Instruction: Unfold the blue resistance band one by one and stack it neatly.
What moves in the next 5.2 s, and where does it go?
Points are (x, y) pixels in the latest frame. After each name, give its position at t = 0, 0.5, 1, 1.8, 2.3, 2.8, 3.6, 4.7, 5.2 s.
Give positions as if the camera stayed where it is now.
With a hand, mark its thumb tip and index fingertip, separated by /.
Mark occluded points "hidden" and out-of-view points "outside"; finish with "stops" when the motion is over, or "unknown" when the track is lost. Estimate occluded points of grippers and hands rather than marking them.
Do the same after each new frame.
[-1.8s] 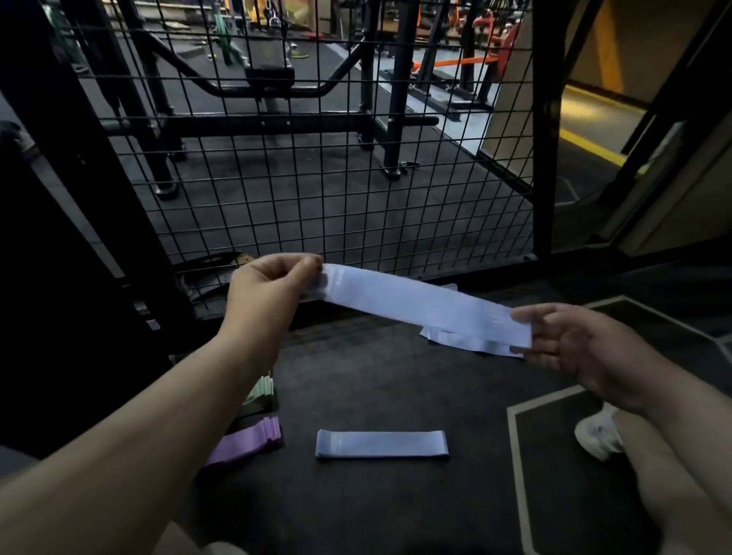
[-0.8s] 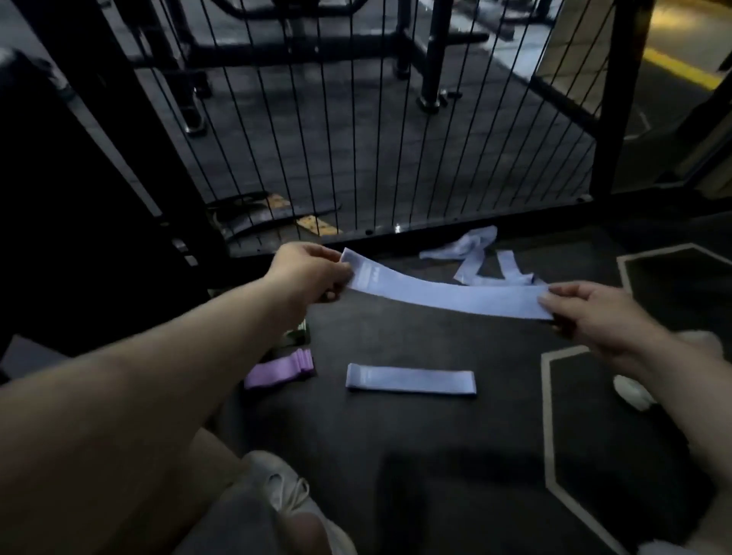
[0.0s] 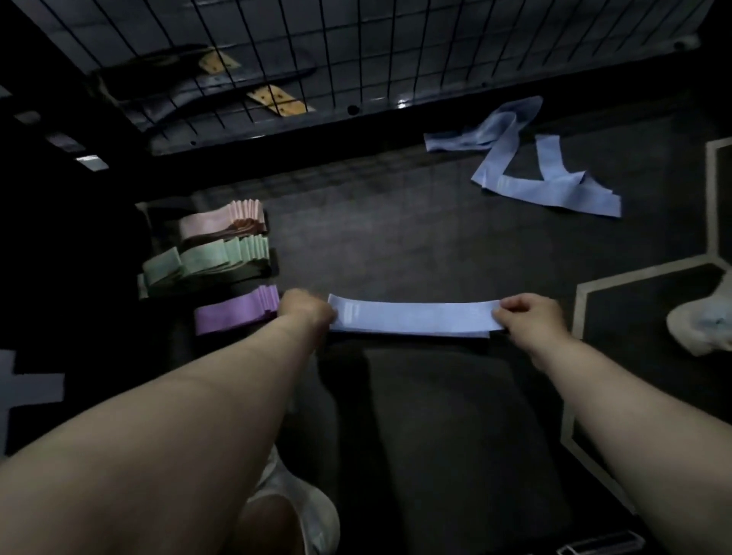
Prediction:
blue resistance band: (551, 193) (551, 193) (551, 193) (551, 193) (551, 193) (551, 187) (464, 226) (415, 304) (409, 318)
left hand: (335, 314)/(328, 310) (336, 309)/(328, 305) (351, 318)/(359, 295) (330, 307)/(331, 313) (357, 304)/(337, 288) (425, 229)/(421, 218) (416, 252)/(422, 252) (341, 285)/(337, 284) (339, 299)/(337, 296)
right hand: (493, 311)/(496, 304) (483, 320)/(489, 311) (466, 331)/(451, 294) (482, 319)/(487, 317) (486, 294)/(497, 285) (465, 193)/(474, 182) (441, 247)/(434, 238) (489, 295)/(492, 286) (479, 316)/(484, 303)

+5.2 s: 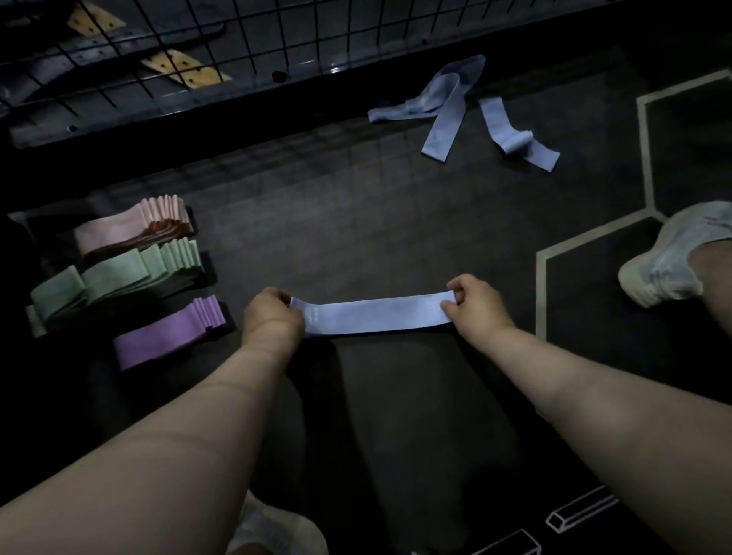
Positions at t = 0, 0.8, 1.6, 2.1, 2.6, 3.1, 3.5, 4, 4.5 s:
blue resistance band: (452, 111) (452, 111) (452, 111) (452, 111) (452, 111) (452, 111) (452, 111) (410, 123) (417, 117)
left hand: (291, 304)/(288, 300) (313, 321)/(321, 301) (295, 316)/(270, 292) (317, 329)/(320, 290) (286, 312)/(278, 314) (288, 310)/(274, 308) (340, 235)/(334, 219) (366, 202)/(368, 182) (419, 129)/(417, 100)
right hand: (445, 301)/(449, 286) (430, 317)/(416, 284) (435, 311)/(454, 282) (437, 316)/(411, 282) (444, 299)/(455, 295) (450, 278)/(471, 269) (429, 180)/(432, 167) (415, 155)/(423, 149) outside

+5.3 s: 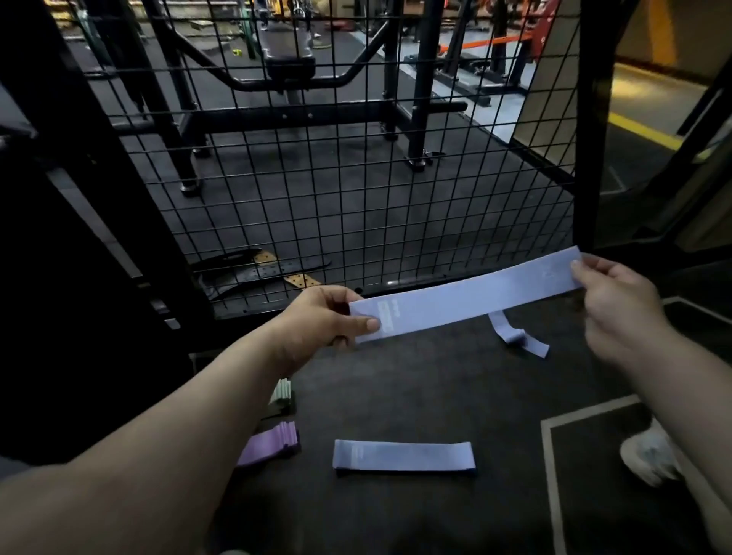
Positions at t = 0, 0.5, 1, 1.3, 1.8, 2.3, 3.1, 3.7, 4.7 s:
blue resistance band: (469, 298) (424, 396) (408, 451) (403, 452) (400, 452) (400, 453) (403, 455) stops
left hand: (378, 331)/(366, 317) (343, 389)/(343, 388) (348, 447)/(343, 446) (344, 443)/(342, 446) (351, 441)/(337, 420) (358, 453)/(365, 426) (337, 447)/(331, 447) (337, 443)/(332, 443) (353, 420)/(339, 413)
right hand: (574, 262)/(575, 254) (503, 387)/(510, 379) (474, 443)/(476, 442) (466, 446)/(467, 445) (444, 459)/(444, 438) (433, 464)/(420, 429) (468, 447)/(474, 453) (464, 450)/(475, 451) (467, 438)/(483, 436)

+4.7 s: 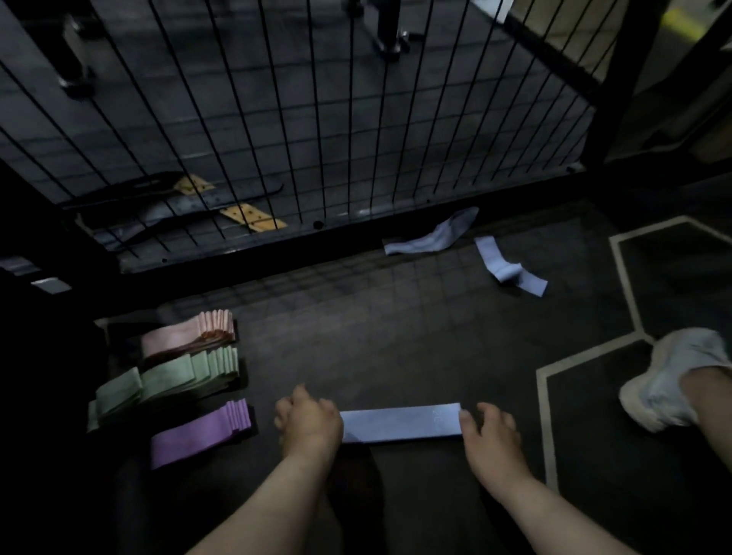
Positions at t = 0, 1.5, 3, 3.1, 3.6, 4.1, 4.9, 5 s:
blue resistance band: (507, 270) (507, 257) (417, 256) (406, 273) (407, 252) (382, 286) (375, 306) (376, 308)
left hand: (318, 400)/(300, 388) (440, 296)/(441, 298) (424, 249)/(419, 247) (413, 250)/(414, 248) (397, 277)/(397, 280) (324, 295)/(325, 284) (311, 302)/(313, 295) (310, 301)/(312, 295)
right hand: (462, 409)/(479, 401) (517, 282)/(513, 282) (432, 245)/(425, 230) (434, 251)/(422, 231) (418, 239)/(414, 242) (437, 290)/(419, 263) (425, 310)/(424, 300) (426, 321)/(423, 302)

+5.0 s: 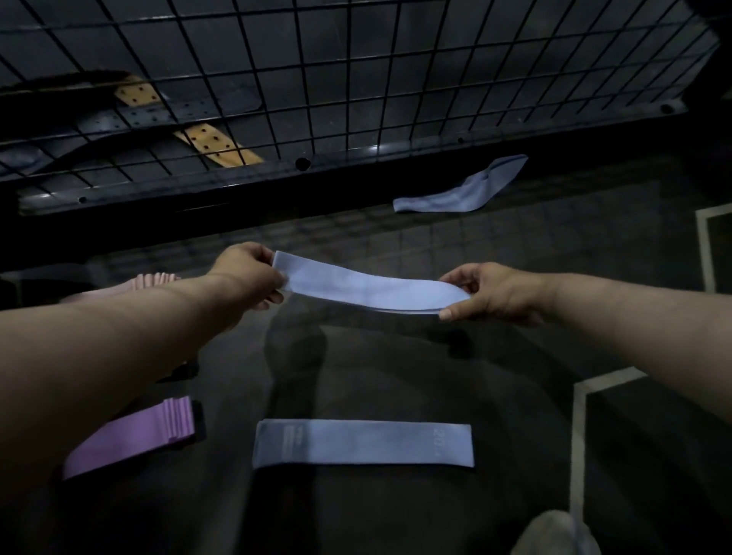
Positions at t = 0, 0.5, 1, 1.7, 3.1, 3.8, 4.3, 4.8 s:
blue resistance band: (372, 292) (363, 310) (387, 295) (362, 300) (366, 438) (371, 441) stops
left hand: (279, 279)/(282, 270) (303, 288)/(303, 278) (343, 281)/(376, 244) (381, 262)/(392, 250) (270, 443)/(268, 415) (295, 433)/(315, 399) (306, 470)/(307, 410) (307, 446)/(305, 410)
right hand: (439, 322)/(437, 290) (459, 323)/(452, 290) (392, 279)/(377, 278) (402, 206)/(367, 238) (447, 443)/(443, 418) (436, 468)/(421, 410) (413, 448)/(425, 419) (416, 448)/(421, 421)

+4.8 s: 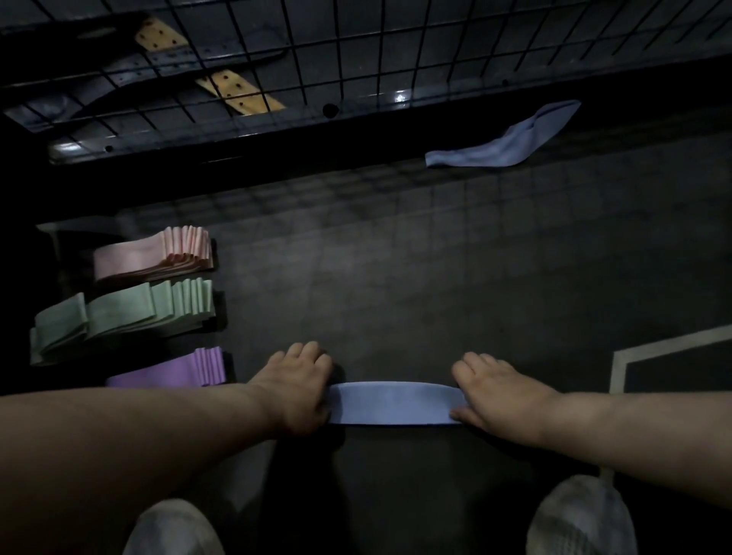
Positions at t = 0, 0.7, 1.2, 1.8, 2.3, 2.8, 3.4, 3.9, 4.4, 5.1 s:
blue resistance band: (395, 402) (402, 324) (407, 318) (402, 318) (405, 325) (407, 325) (400, 323) stops
blue resistance band: (511, 145) (511, 145) (511, 145) (511, 145) (511, 145) (511, 145) (511, 145) (480, 140) (400, 227) (395, 237)
stack of blue resistance bands: (395, 405) (402, 337) (407, 322) (402, 321) (405, 326) (407, 326) (400, 324) stops
left hand: (335, 399)/(332, 366) (329, 328)/(337, 311) (336, 329)/(327, 319) (351, 341)/(357, 286) (351, 340)/(359, 276) (333, 329)/(348, 287) (394, 232)/(390, 222) (400, 166)/(403, 171) (361, 262)/(350, 243) (362, 217)/(371, 202)
right hand: (444, 407)/(449, 382) (475, 340)/(463, 320) (479, 331)/(478, 319) (444, 356)/(437, 292) (463, 362)/(453, 298) (485, 350)/(472, 303) (435, 220)/(434, 191) (426, 194)/(416, 157) (445, 205)/(434, 183) (374, 259)/(367, 189)

